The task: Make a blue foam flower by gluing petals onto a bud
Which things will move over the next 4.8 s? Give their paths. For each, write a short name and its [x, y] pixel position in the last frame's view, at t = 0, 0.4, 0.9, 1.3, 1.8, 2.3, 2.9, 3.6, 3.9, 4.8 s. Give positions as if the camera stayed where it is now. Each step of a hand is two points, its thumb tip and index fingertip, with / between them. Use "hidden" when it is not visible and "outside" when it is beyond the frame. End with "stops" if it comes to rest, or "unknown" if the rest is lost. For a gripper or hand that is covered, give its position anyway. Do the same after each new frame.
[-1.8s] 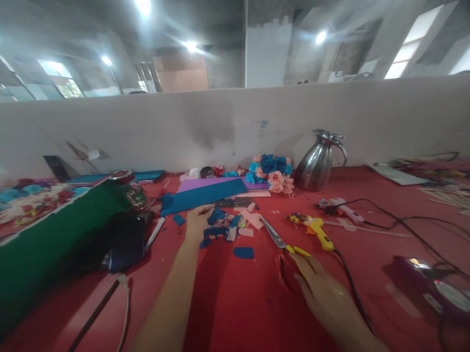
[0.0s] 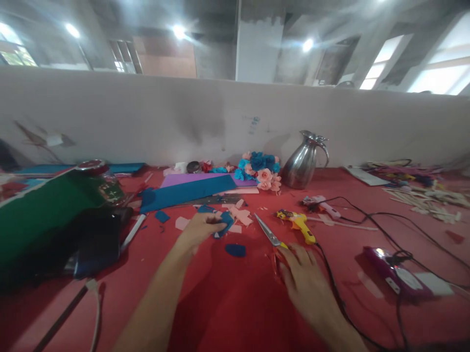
yellow hot glue gun: [300, 223] [300, 223] [300, 223] [300, 223] [300, 223] [300, 223] [300, 223] [300, 223] [300, 222] [283, 228]
pink foam petal: [236, 229] [236, 229] [236, 229] [236, 229] [233, 214] [241, 219] [241, 223] [245, 241] [240, 235] [232, 250]
blue foam petal: [236, 250] [236, 250] [236, 250] [232, 247] [238, 237] [242, 232] stops
blue foam piece: [226, 222] [237, 230] [215, 224] hidden hidden hidden hidden hidden hidden hidden
left hand: [227, 225]/[226, 227] [236, 228]/[234, 226] [209, 227]/[207, 229] [222, 222]/[227, 222] [230, 213]/[229, 216] [240, 225]/[233, 228] [248, 227]/[245, 228] [245, 241]/[242, 244] [238, 235]/[238, 240] [225, 247]/[229, 248]
right hand: [286, 261]/[277, 247] [238, 222]/[239, 229] [245, 236]/[240, 237] [240, 249]/[238, 252] [238, 229]/[237, 224] [245, 227]/[244, 227] [249, 232]/[240, 229] [273, 215]/[268, 215] [303, 232]/[304, 229] [272, 243]/[276, 240]

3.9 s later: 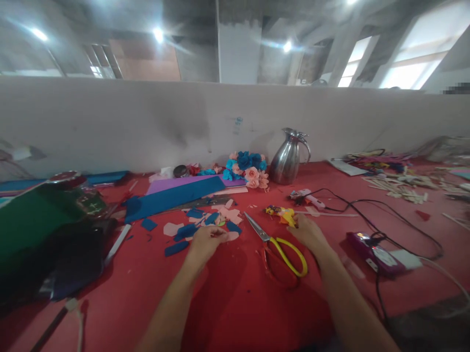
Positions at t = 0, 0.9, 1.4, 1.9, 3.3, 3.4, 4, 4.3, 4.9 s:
yellow hot glue gun: [289, 217] [270, 224] [255, 238] hidden [250, 243] [258, 232] [287, 221] stops
pink foam petal: [231, 236] [224, 251] [224, 252] [224, 252] [223, 252] [223, 248] [221, 218] [227, 219] [233, 220]
left hand: [229, 235]/[229, 240] [217, 250]/[220, 250] [214, 253]/[221, 249] [217, 254]/[220, 249] [219, 253]/[220, 248] [215, 248]/[218, 243] [219, 224]/[215, 219] [221, 221]/[219, 216] [230, 230]/[230, 223]
right hand: [293, 227]/[293, 224] [261, 239]/[266, 237] [255, 246]/[260, 252] unknown

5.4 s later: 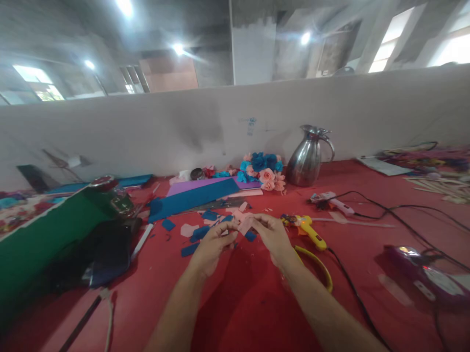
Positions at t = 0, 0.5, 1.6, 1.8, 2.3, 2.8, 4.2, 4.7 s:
pink foam petal: [245, 224] [244, 225] [243, 230] stops
left hand: [241, 234]/[239, 231] [239, 234]/[239, 231] [239, 229]/[237, 236] [242, 232]/[237, 238] [241, 232]/[240, 237] [241, 233]/[242, 237] [241, 233]/[243, 239] [240, 235]/[243, 241]
right hand: [248, 220]/[244, 222] [247, 222]/[243, 224] [247, 224]/[245, 228] [245, 226]/[243, 230] [246, 225]/[245, 229] [247, 227]/[246, 233] [247, 230]/[246, 234] [246, 230]/[246, 234]

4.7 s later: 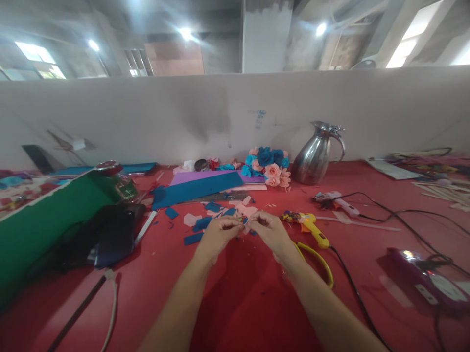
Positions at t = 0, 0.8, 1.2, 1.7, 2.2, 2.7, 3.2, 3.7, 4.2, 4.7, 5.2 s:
pink foam petal: [247, 226] [247, 225] [247, 225] [247, 225] [246, 224] [246, 224] [245, 224] [237, 224] stops
left hand: [244, 227]/[246, 233] [246, 227]/[245, 232] [245, 231]/[244, 234] [244, 232]/[245, 236] [242, 232]/[243, 232] [243, 231]/[243, 230] [248, 232]/[244, 230] [239, 220]/[236, 221] stops
right hand: [250, 223]/[249, 226] [248, 225]/[248, 226] [248, 225]/[247, 226] [249, 223]/[247, 225] [248, 223]/[247, 222] [247, 223]/[245, 226] [248, 225]/[244, 226] [238, 232]/[238, 229] [237, 233]/[233, 235] stops

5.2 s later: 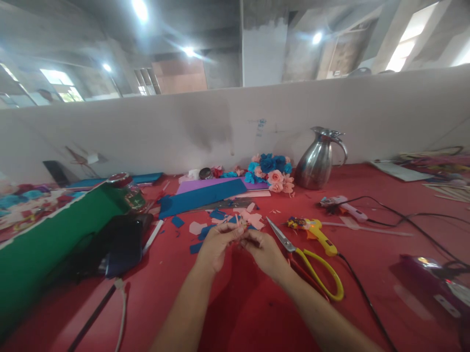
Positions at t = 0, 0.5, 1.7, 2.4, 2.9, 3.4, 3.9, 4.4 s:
right hand: [242, 242]/[235, 243] [242, 243]/[235, 246] [244, 243]/[238, 247] [242, 244]/[236, 251] [244, 243]/[240, 247] [245, 242]/[241, 247] [247, 231]/[246, 226] [249, 229]/[247, 229]

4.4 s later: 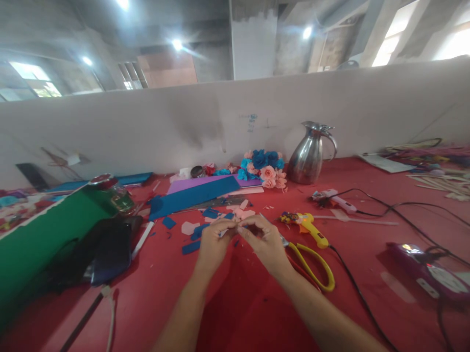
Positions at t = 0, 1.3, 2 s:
right hand: [241, 228]/[239, 228] [249, 219]/[246, 223] [241, 227]/[240, 224]

